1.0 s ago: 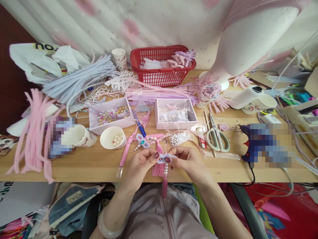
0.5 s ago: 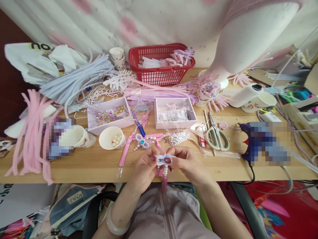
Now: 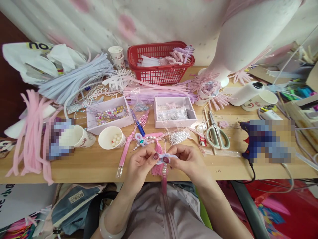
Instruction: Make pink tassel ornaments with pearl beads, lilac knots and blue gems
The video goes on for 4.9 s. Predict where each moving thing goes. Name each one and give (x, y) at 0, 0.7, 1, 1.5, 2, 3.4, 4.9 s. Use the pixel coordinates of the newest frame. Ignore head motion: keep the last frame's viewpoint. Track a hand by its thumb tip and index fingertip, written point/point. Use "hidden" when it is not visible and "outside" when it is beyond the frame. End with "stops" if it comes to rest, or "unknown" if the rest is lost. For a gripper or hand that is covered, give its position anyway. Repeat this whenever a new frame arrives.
lilac knot ornament with pearls and pink tassel: (165, 162) (167, 161) (168, 162) (168, 161) (170, 157) (170, 150) (177, 138)
left hand: (158, 153)/(157, 161) (159, 154)/(155, 168) (159, 152)/(154, 167) (158, 151)/(160, 165) (161, 148)/(162, 160) unknown
right hand: (164, 160)/(168, 161) (166, 158)/(169, 159) (166, 159)/(170, 160) (167, 156)/(171, 159) (169, 155)/(172, 157) (170, 146)/(171, 151) (182, 127)/(178, 134)

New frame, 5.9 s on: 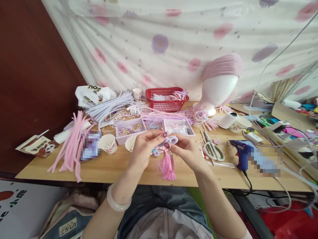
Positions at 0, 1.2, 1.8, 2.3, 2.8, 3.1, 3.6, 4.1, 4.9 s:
lilac knot ornament with pearls and pink tassel: (169, 142) (146, 151) (149, 155) (149, 159) (142, 147) (136, 138) (149, 153) (146, 149) (143, 146)
left hand: (170, 136)/(166, 136) (140, 148)/(142, 151) (143, 155)/(144, 158) (144, 159)/(146, 160) (134, 143)/(136, 150) (101, 115)/(108, 123) (86, 108)/(89, 117) (99, 125)/(105, 133) (100, 125)/(105, 134)
right hand: (166, 145)/(164, 144) (147, 148)/(148, 150) (128, 126)/(126, 130) (132, 126)/(133, 129) (128, 132)/(128, 134) (126, 137)/(127, 138) (128, 134)/(127, 138) (125, 127)/(124, 130) (136, 131)/(138, 132)

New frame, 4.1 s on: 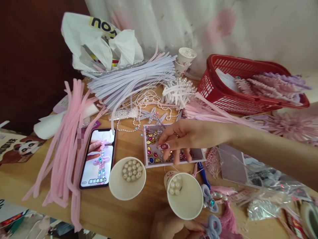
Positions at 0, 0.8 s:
right hand: (165, 146)/(160, 153) (177, 150)/(180, 153)

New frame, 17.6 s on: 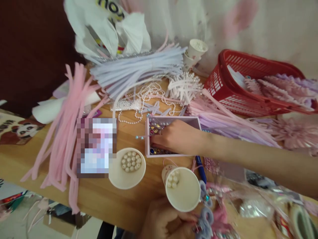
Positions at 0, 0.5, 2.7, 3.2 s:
lilac knot ornament with pearls and pink tassel: (206, 224) (206, 238) outside outside
left hand: (194, 226)/(198, 227) (188, 223)/(198, 229) outside/(204, 237) outside/(198, 233)

